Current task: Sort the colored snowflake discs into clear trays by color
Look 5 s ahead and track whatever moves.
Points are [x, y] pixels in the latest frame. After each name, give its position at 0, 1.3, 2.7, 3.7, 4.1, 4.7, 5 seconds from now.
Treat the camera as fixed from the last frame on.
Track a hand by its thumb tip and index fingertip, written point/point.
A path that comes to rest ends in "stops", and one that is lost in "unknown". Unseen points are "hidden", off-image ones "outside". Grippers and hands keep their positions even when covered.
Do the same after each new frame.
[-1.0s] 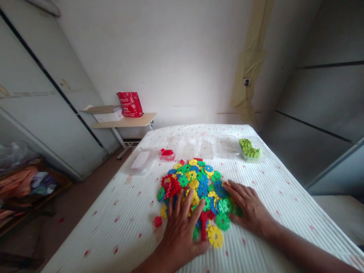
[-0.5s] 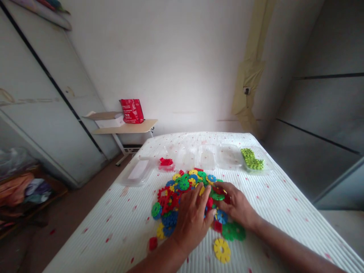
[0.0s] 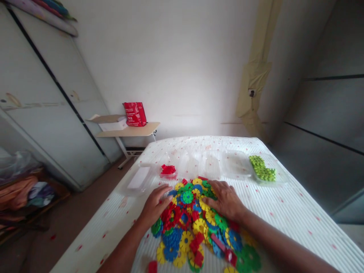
pile of colored snowflake discs: [196, 221] [219, 230] [220, 234] [221, 239] stops
bunch of red snowflake discs: hidden hidden [200, 221] [200, 221] [197, 219] [183, 209] [192, 220]
left hand: [170, 194]/[172, 188] [197, 187]/[202, 189] [192, 238]/[194, 218] [198, 232]/[198, 204] [199, 230]/[198, 206] [185, 215]/[181, 197] [197, 228]/[194, 203]
right hand: [205, 198]/[206, 182] [242, 204]/[235, 198] [252, 219]/[245, 210] [250, 217]/[246, 213] [250, 218]/[245, 212] [255, 215]/[247, 211] [255, 215]/[247, 211]

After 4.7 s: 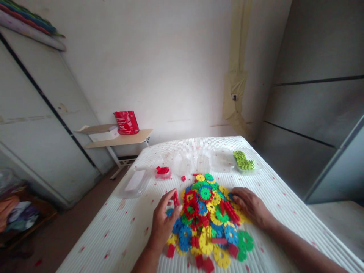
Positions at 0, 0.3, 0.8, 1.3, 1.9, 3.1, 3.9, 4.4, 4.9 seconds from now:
bunch of red snowflake discs: [176, 199] [185, 207] [190, 207] [189, 208] [171, 196] [166, 165] stops
stack of red snowflake discs: hidden hidden hidden hidden [189, 198] [189, 198] [189, 196] [182, 191] [182, 192]
left hand: [178, 205]/[175, 191] [189, 214]/[186, 195] [195, 219]/[191, 195] [188, 218]/[189, 195] [172, 204]/[167, 186] [163, 165]/[165, 159] [189, 201]/[190, 186] [183, 195]/[178, 181] [183, 197]/[179, 182]
right hand: [235, 197]/[231, 196] [236, 197]/[231, 196] [235, 198]/[231, 196] [234, 198]/[231, 196] [234, 199]/[231, 197] [233, 200]/[230, 196] [234, 198]/[230, 196] [210, 203]/[209, 192] [218, 189]/[212, 188]

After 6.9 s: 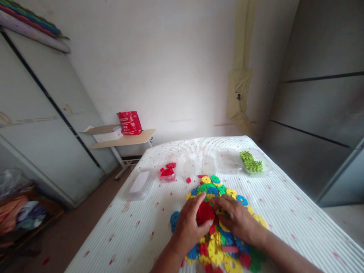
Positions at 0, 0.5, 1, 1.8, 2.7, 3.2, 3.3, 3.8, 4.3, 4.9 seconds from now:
stack of red snowflake discs: [205, 212] [180, 189] [169, 163] [169, 169] hidden hidden hidden hidden hidden hidden
small bunch of red snowflake discs: hidden [234, 212] [234, 212] [234, 212] [217, 213] [218, 215] [217, 213] [206, 221] [162, 166] [168, 169]
left hand: [204, 221]/[204, 194] [181, 193]/[176, 174] [170, 163]/[170, 150] [185, 205]/[190, 203] [186, 209]/[191, 202] [195, 219]/[200, 212] [196, 220]/[200, 210] [200, 224]/[204, 217] [161, 171]/[157, 171] [191, 184]/[198, 180]
right hand: [223, 215]/[211, 204] [239, 187]/[235, 178] [240, 187]/[237, 180] [237, 196]/[238, 200] [223, 220]/[215, 204] [227, 221]/[222, 216] [228, 219]/[220, 214] [216, 220]/[211, 217] [223, 208]/[219, 207] [228, 201]/[225, 202]

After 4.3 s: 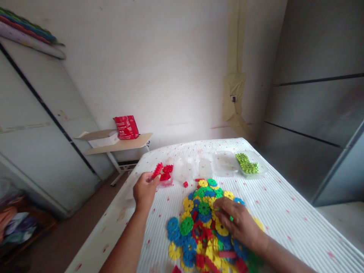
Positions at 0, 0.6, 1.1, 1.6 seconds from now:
left hand: [157, 176]/[153, 176] [187, 188]/[194, 184] [199, 191]/[204, 187] [190, 200]/[198, 195]
right hand: [219, 213]/[215, 211] [224, 204]/[221, 206] [226, 200]/[222, 202] [200, 191]/[199, 193]

